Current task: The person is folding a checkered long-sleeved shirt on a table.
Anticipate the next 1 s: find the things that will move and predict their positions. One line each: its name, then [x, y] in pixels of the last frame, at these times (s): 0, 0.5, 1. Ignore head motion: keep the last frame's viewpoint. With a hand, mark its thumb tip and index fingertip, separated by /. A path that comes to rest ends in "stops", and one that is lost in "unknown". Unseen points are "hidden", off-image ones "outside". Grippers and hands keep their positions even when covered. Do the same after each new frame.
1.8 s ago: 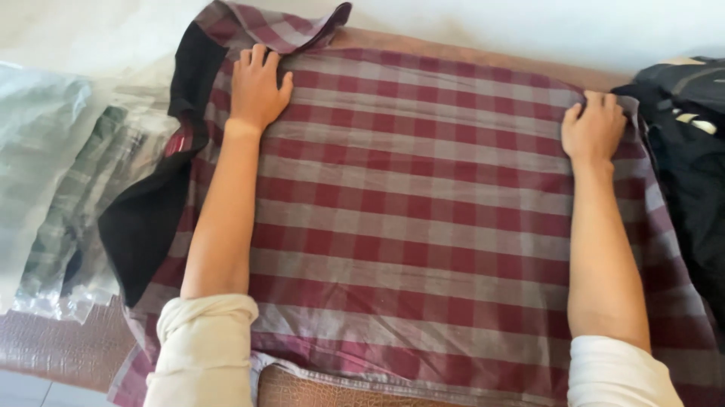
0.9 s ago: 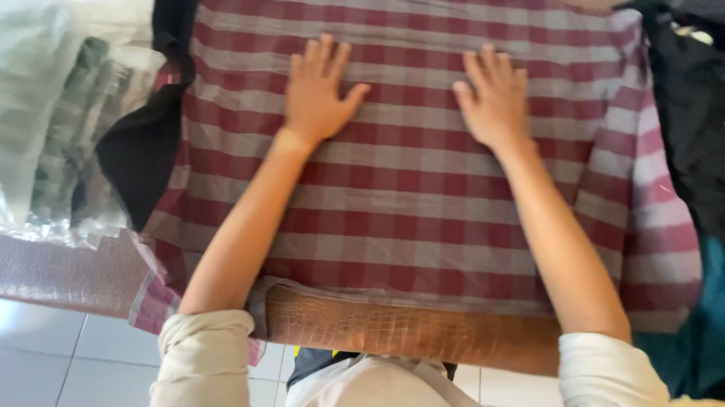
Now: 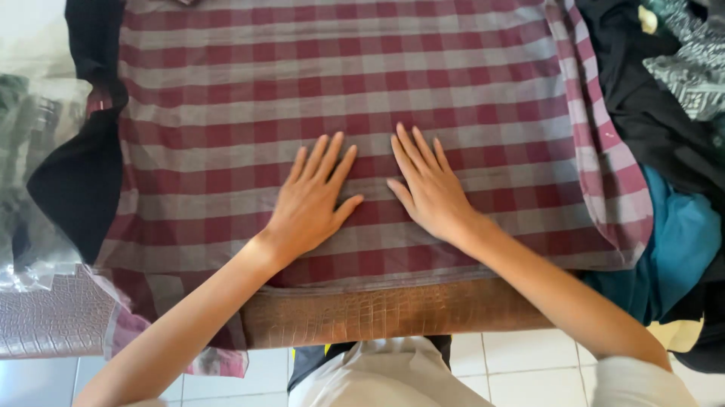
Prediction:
maroon and gray checkered shirt: [357, 130] [358, 140] [346, 151]
left hand: [359, 199]/[354, 149] [267, 219]/[253, 170] [191, 257]/[186, 223]
right hand: [392, 178]/[397, 133] [517, 201]/[538, 162] [527, 215]/[540, 177]

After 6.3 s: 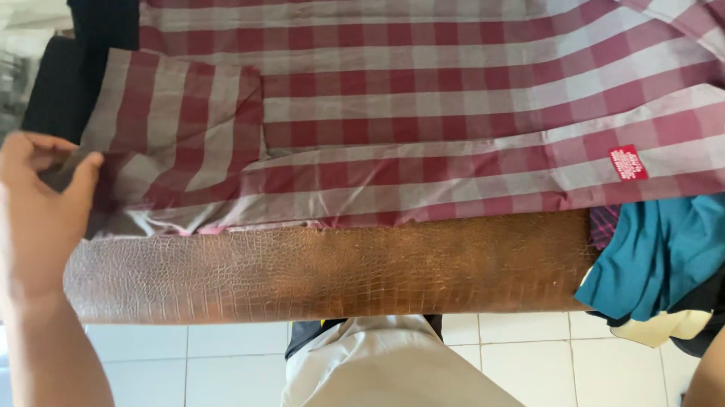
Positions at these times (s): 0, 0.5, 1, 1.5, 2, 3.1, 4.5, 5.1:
maroon and gray checkered shirt: [397, 96] [382, 99] [395, 96] [380, 79] [376, 79] [344, 98] [337, 80] [364, 90]
left hand: [91, 159]/[66, 153] [82, 168]/[49, 138] unknown

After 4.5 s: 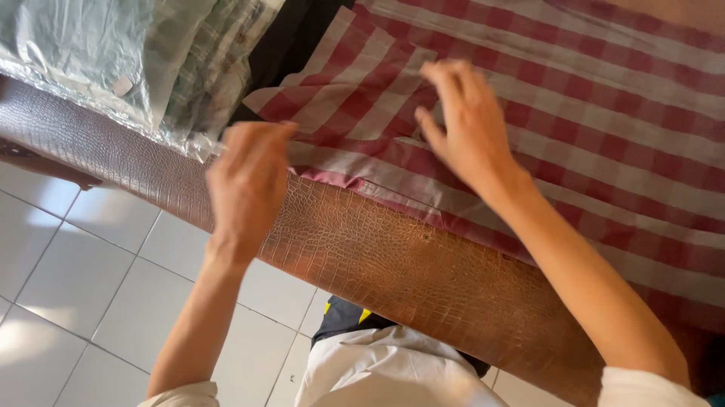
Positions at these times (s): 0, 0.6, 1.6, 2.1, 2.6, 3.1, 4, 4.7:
maroon and gray checkered shirt: [532, 124] [545, 141] [572, 142] [577, 144] [564, 138] [565, 147] [570, 154] [542, 145]
left hand: [274, 136]/[290, 123] [346, 157]/[339, 105] [447, 190]/[463, 127] [514, 254]/[545, 195] [518, 259]/[542, 237] [555, 261]/[555, 239] [556, 253]/[600, 211] [530, 246]/[561, 200]
right hand: [422, 109]/[426, 70] [505, 252]/[498, 203] [643, 269]/[686, 231] [589, 274]/[615, 232] [588, 274]/[608, 230] [597, 265]/[620, 226] [664, 266]/[719, 229] [622, 248]/[672, 214]

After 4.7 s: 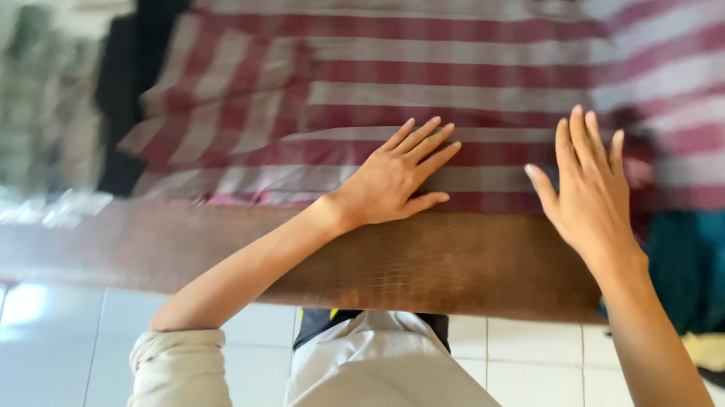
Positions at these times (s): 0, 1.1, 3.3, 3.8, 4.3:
maroon and gray checkered shirt: [425, 96] [413, 90] [375, 85] [370, 93] [360, 90]
left hand: [445, 195]/[458, 143] [181, 118]/[157, 95] [101, 99]/[102, 79] [124, 203]/[111, 179] [119, 204]/[109, 180]
right hand: [527, 168]/[558, 122] [394, 145]/[382, 119] unknown

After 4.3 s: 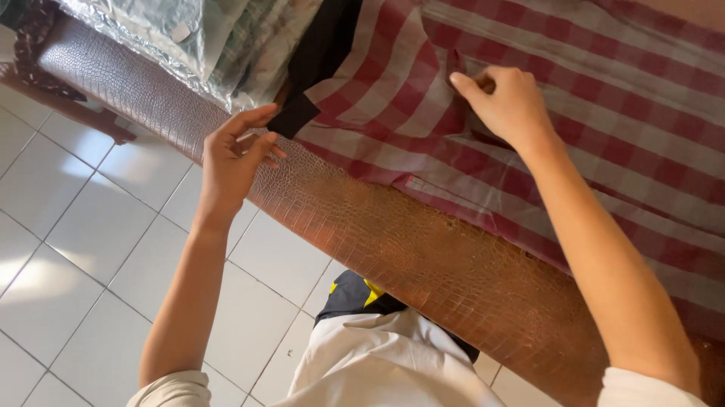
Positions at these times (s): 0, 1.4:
left hand: [273, 136]/[274, 111] [284, 128]/[284, 136]
right hand: [452, 82]/[470, 103] [469, 104]/[483, 104]

